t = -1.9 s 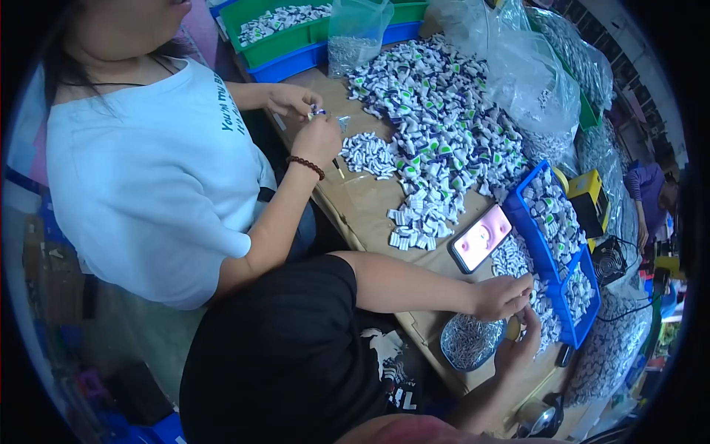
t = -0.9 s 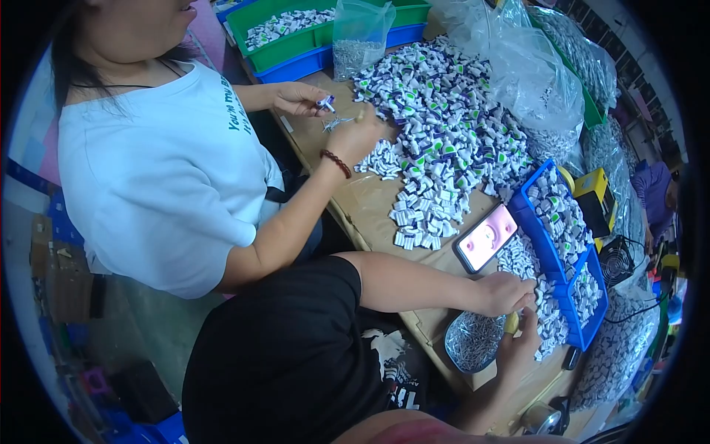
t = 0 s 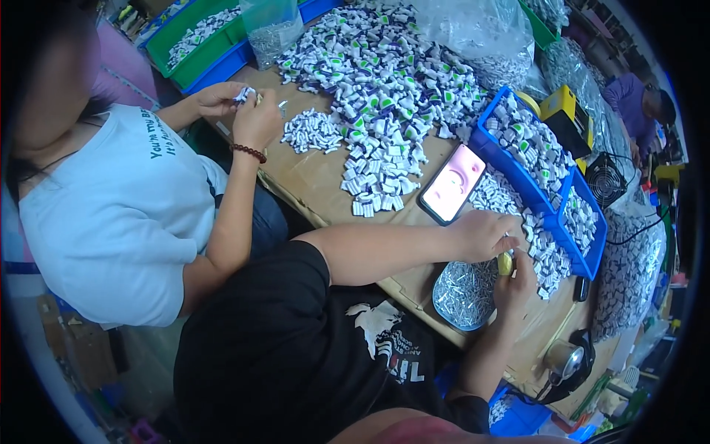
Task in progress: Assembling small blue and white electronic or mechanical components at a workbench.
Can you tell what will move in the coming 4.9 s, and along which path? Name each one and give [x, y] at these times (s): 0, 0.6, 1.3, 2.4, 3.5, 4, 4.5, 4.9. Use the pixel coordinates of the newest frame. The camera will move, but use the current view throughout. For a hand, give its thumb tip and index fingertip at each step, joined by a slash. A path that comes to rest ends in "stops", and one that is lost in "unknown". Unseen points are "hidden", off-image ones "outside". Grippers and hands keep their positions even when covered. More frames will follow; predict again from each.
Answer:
white and purple plastic component with green mark: hidden hidden hidden [496, 252] [513, 255] [510, 249] [490, 258] [492, 259]
left hand: [518, 244]/[506, 231] [518, 247]/[506, 237] [508, 245]/[503, 243] [503, 244]/[491, 250] [508, 252]/[516, 250] [500, 247]/[507, 245] [502, 249]/[486, 260] [506, 253]/[491, 265]
right hand: [509, 260]/[513, 250] [508, 263]/[505, 257] [505, 269]/[504, 261] [488, 262]/[506, 247] [510, 264]/[521, 250] [498, 262]/[521, 248] [476, 267]/[496, 253] [481, 265]/[496, 261]

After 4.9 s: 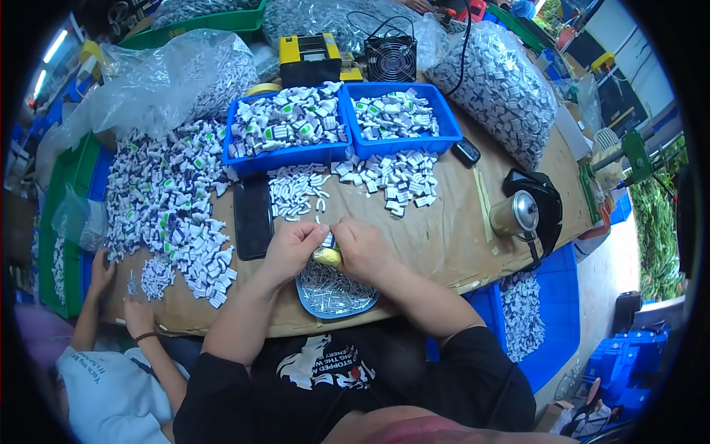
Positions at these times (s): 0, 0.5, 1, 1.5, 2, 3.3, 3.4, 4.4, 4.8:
white and purple plastic component with green mark: hidden hidden hidden hidden [243, 181] [335, 231] [335, 230] [323, 229] [323, 234]
left hand: [327, 227]/[329, 246] [319, 218]/[325, 230] [188, 203]/[219, 189] [184, 207]/[194, 199] [202, 208]/[234, 163] [342, 275]/[355, 241] [342, 275]/[355, 240] [330, 237]/[333, 213] [328, 239]/[332, 220]
right hand: [331, 250]/[336, 236] [327, 251]/[334, 233] [420, 207]/[367, 166] [347, 290]/[319, 276] [346, 283]/[325, 281] [354, 229]/[348, 215] [353, 230]/[348, 215] [345, 232]/[339, 220] [343, 247]/[337, 233]

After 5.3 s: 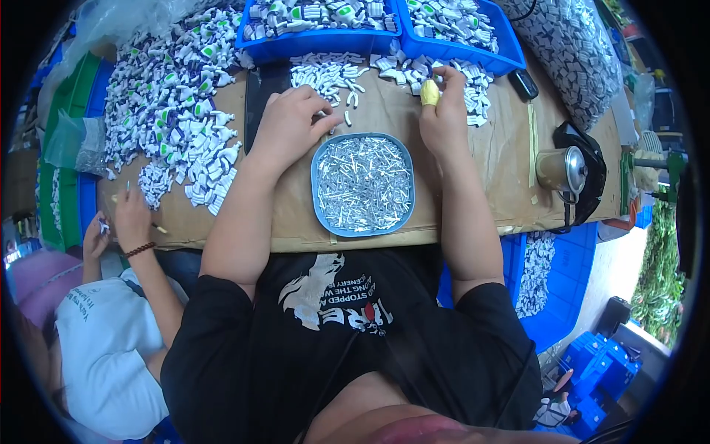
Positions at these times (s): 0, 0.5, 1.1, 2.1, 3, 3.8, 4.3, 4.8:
small white plastic lever: hidden hidden hidden [352, 127] [353, 102] [353, 103] [355, 102] [358, 117]
left hand: [335, 119]/[327, 112] [334, 121]/[332, 114] [345, 112]/[343, 102] [362, 134]/[362, 123] [353, 110]/[354, 98] [353, 114]/[348, 98] [353, 113]/[348, 99] [356, 122]/[350, 113]
right hand: [431, 95]/[437, 72] [430, 94]/[430, 59] [433, 100]/[436, 64] [424, 101]/[429, 73] [376, 136]/[364, 97] [376, 133]/[373, 102] [379, 133]/[372, 102] [381, 138]/[373, 108]

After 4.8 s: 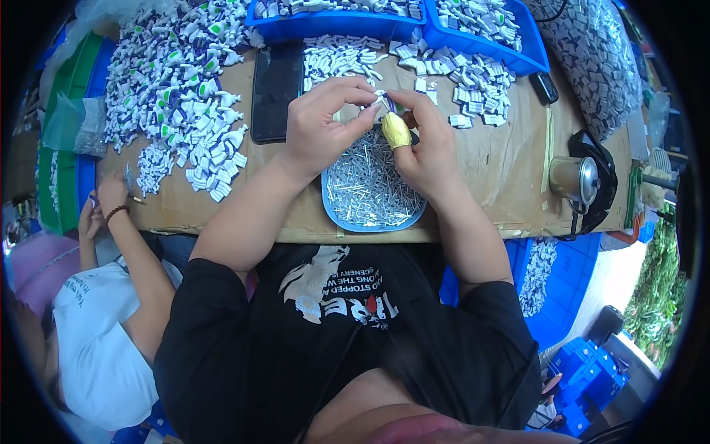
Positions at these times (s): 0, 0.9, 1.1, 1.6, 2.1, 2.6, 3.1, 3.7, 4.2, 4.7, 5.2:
white and purple plastic component with green mark: [389, 103] [395, 102] [398, 96] [391, 97] [378, 105] [380, 107] [385, 109] [392, 99] [399, 107] [410, 147] [425, 128]
left hand: [374, 108]/[369, 98] [359, 101]/[370, 89] [363, 103]/[373, 90] [369, 111]/[374, 95] [362, 101]/[365, 90] [365, 104]/[368, 94] [366, 107]/[370, 97] [368, 102]/[370, 67] [386, 95]/[390, 95] [398, 133]/[392, 153] [415, 113]/[410, 143]
right hand: [399, 126]/[393, 93] [399, 119]/[395, 86] [398, 117]/[395, 83] [399, 115]/[396, 84] [390, 124]/[381, 96] [392, 126]/[380, 99] [385, 128]/[380, 99] [401, 118]/[395, 81] [402, 121]/[405, 87] [419, 160]/[420, 122] [427, 147]/[425, 103]

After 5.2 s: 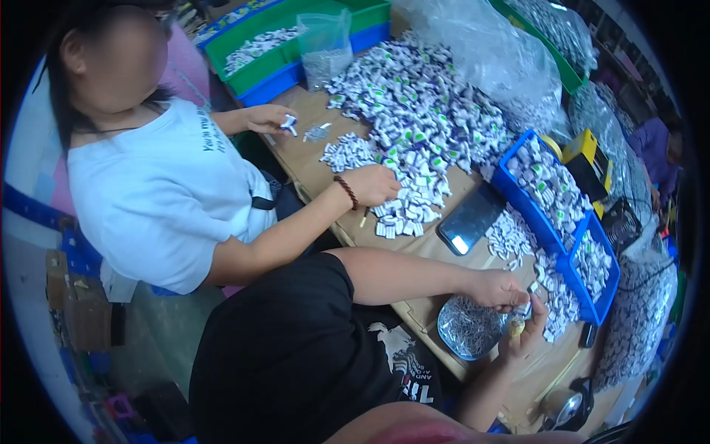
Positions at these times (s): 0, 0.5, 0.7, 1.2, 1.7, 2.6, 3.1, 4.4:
white and purple plastic component with green mark: hidden hidden hidden hidden hidden [529, 267] [528, 284] hidden
left hand: [528, 299]/[506, 311] [519, 294]/[498, 300] [508, 236]/[501, 227] [460, 176]/[461, 162] [472, 176]/[482, 173] [527, 268]/[538, 256] [518, 287]/[525, 281] [499, 226]/[504, 216]
right hand: [515, 320]/[529, 296] [498, 303]/[513, 291] [525, 305]/[534, 291] [468, 320]/[471, 300] [477, 320]/[472, 311] [514, 306]/[519, 303] [526, 297]/[530, 292] [551, 301]/[576, 292]

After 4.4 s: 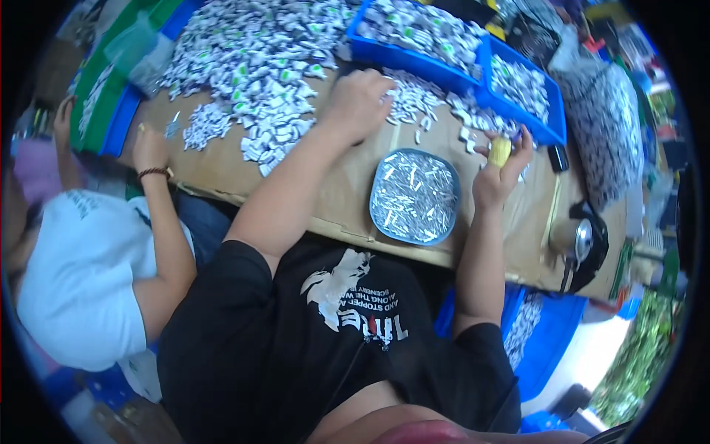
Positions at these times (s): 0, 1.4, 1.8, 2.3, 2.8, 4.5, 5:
small white plastic lever: hidden [450, 143] [446, 152] [433, 131] [431, 137] hidden hidden
left hand: [392, 99]/[392, 87] [438, 160]/[444, 151] [438, 164]/[443, 156] [429, 140]/[428, 131] [433, 144]/[431, 133] [430, 132]/[437, 122] [427, 133]/[434, 120]
right hand: [496, 146]/[520, 126] [491, 146]/[488, 120] [492, 144]/[481, 117] [442, 157]/[438, 131] [441, 163]/[439, 138] [441, 155]/[440, 145] [444, 155]/[444, 144]

